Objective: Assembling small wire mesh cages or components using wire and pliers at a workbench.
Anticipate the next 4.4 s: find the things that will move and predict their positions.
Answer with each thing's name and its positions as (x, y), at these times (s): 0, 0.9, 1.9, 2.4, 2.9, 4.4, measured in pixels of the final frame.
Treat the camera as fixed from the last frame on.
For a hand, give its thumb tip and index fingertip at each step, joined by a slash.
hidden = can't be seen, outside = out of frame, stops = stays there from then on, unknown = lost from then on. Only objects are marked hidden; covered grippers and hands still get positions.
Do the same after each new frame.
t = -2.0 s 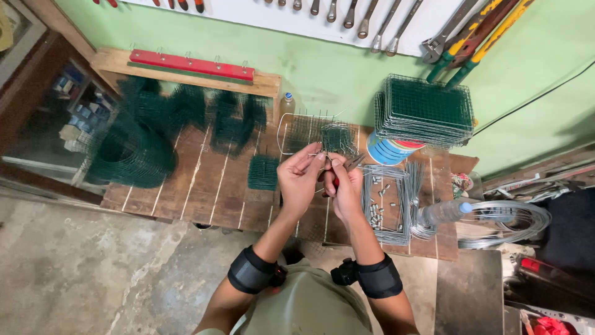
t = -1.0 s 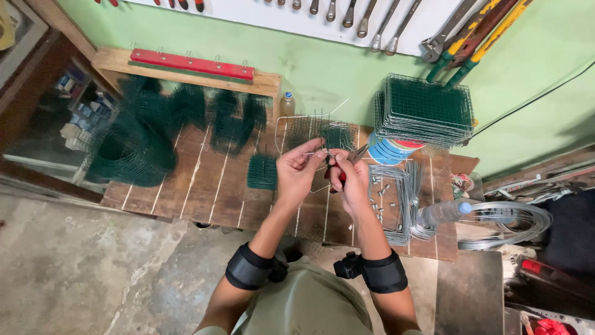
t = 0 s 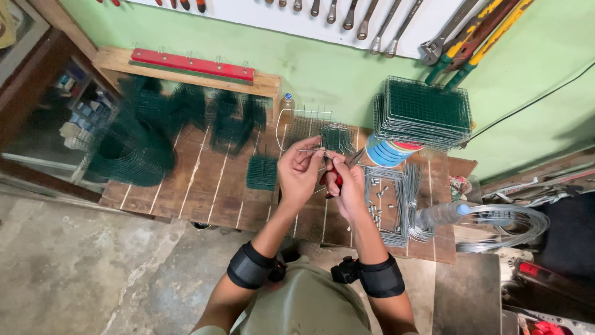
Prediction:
red-handled pliers: (343, 172) (345, 169) (352, 161) (343, 167) stops
right hand: (338, 158)/(325, 155) (327, 156)/(327, 153) (334, 150)/(334, 155) (330, 154)/(323, 168) (331, 154)/(323, 163) (331, 158)/(325, 169)

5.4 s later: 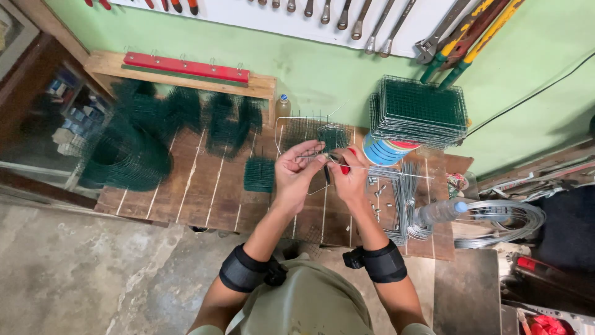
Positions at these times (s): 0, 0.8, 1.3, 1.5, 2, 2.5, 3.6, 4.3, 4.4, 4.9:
red-handled pliers: (343, 165) (343, 172) (357, 158) (356, 160) (357, 166) (354, 170) (358, 173) stops
bent wire frame with green mesh piece: (306, 136) (315, 137) stops
left hand: (322, 158)/(317, 141) (325, 159)/(324, 144) (328, 164)/(325, 140) (328, 166)/(327, 142) (331, 168)/(329, 144) (329, 161)/(322, 141) (318, 163)/(316, 135) (319, 163)/(316, 135) (319, 160)/(316, 136) (316, 159)/(319, 142)
right hand: (326, 162)/(333, 153) (333, 166)/(339, 172) (340, 170)/(351, 148) (341, 172)/(355, 153) (338, 172)/(358, 164) (336, 167)/(351, 154) (348, 158)/(340, 159) (347, 166)/(341, 161) stops

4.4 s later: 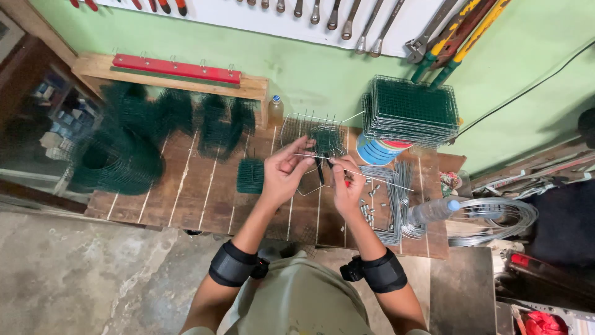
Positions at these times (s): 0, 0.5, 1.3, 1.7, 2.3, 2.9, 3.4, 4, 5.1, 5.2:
red-handled pliers: (349, 180) (350, 176) (324, 171) (322, 172) (324, 172) (332, 169) (336, 168) (330, 178) (337, 168) (337, 169)
bent wire frame with green mesh piece: (311, 137) (309, 139) (304, 138) (302, 138) (308, 154) (303, 142) (311, 149) (308, 144) (313, 151) (313, 151)
left hand: (310, 161)/(306, 137) (306, 159)/(309, 143) (305, 163)/(303, 144) (306, 163)/(304, 146) (305, 165)/(310, 158) (308, 166)/(306, 147) (314, 173)/(315, 154) (312, 169)/(310, 152) stops
right hand: (336, 166)/(331, 160) (339, 164)/(334, 161) (318, 166)/(309, 177) (319, 167)/(310, 181) (320, 167)/(316, 185) (321, 168)/(325, 163) (322, 173)/(328, 164) (319, 171)/(323, 174) (321, 176)/(333, 158) (320, 176)/(332, 159)

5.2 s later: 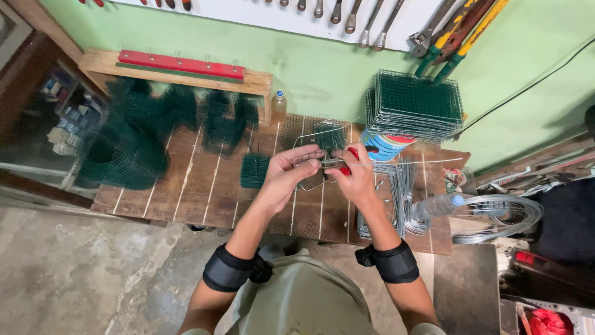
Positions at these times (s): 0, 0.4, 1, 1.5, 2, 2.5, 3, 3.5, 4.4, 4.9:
red-handled pliers: (341, 164) (341, 164) (343, 166) (339, 168) (334, 171) (333, 170) (352, 175) (358, 173) (367, 175) (372, 181)
bent wire frame with green mesh piece: (317, 146) (324, 155) (327, 158) (326, 157) (315, 143) (309, 138) (309, 139) (313, 138) (326, 141) (331, 143)
left hand: (312, 163)/(316, 147) (315, 167)/(321, 154) (316, 169)/(324, 156) (317, 169)/(324, 156) (320, 166)/(320, 148) (314, 161)/(314, 144) (317, 164)/(314, 144) (317, 164)/(310, 139) (315, 169)/(314, 142) (321, 171)/(320, 144)
right hand: (324, 171)/(336, 155) (323, 174)/(338, 154) (325, 176)/(338, 160) (330, 166)/(333, 166) (328, 167)/(325, 169) (323, 165)/(327, 165) (342, 162)/(340, 151) (350, 161)/(341, 158) (358, 164)/(351, 163) (364, 169)/(356, 168)

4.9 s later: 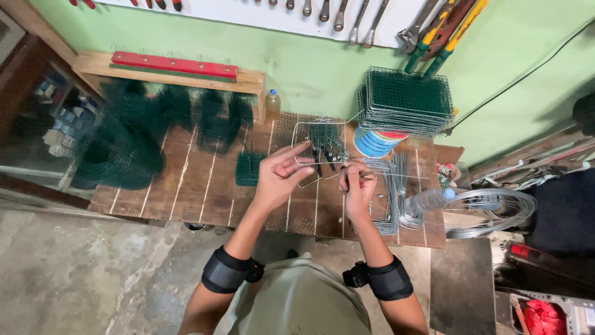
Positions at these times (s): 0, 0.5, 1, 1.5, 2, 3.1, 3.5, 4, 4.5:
red-handled pliers: (361, 180) (357, 176) (354, 170) (357, 168) (356, 172) (356, 168) (350, 167) (350, 164) (350, 151)
bent wire frame with green mesh piece: (319, 142) (318, 139) (319, 134) (319, 130) (318, 132) (315, 126) (310, 123) (309, 120) (309, 110)
left hand: (310, 171)/(307, 143) (308, 162)/(305, 143) (305, 154)/(303, 142) (312, 158)/(309, 131) (311, 154)/(308, 139) (319, 155)/(318, 129) (317, 148)/(315, 128) (316, 144)/(313, 124) (302, 132)/(300, 105)
right hand: (353, 168)/(345, 166) (348, 166)/(341, 164) (345, 159)/(337, 159) (349, 156)/(341, 157) (345, 161)/(338, 160) (346, 155)/(336, 159) (339, 154)/(331, 155) (339, 149)/(330, 152) (339, 138)/(331, 138)

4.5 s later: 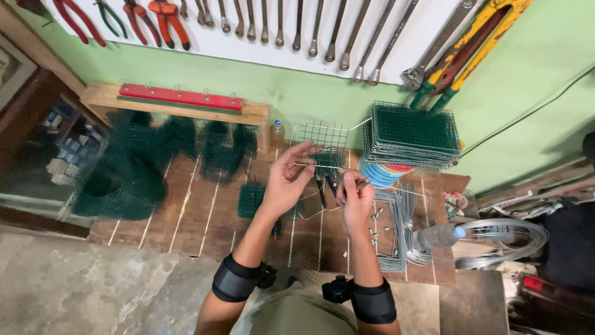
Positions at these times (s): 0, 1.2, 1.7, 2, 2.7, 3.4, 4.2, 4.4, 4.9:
red-handled pliers: (359, 187) (341, 161) (333, 147) (344, 147) (330, 165) (322, 173) (321, 175) stops
bent wire frame with green mesh piece: (319, 146) (299, 115) (310, 108) (304, 103) (297, 120) (294, 125) stops
left hand: (312, 168)/(311, 142) (293, 135)/(291, 113) (301, 128)/(301, 105) (298, 125)/(295, 101) (304, 157)/(300, 119) (298, 158)/(294, 127) (299, 154)/(298, 132) (298, 155)/(294, 135) (295, 157)/(288, 130)
right hand: (348, 174)/(340, 173) (326, 147)/(322, 145) (316, 138)/(311, 133) (329, 132)/(322, 129) (324, 149)/(322, 149) (319, 157)/(312, 152) (318, 159)/(314, 153) stops

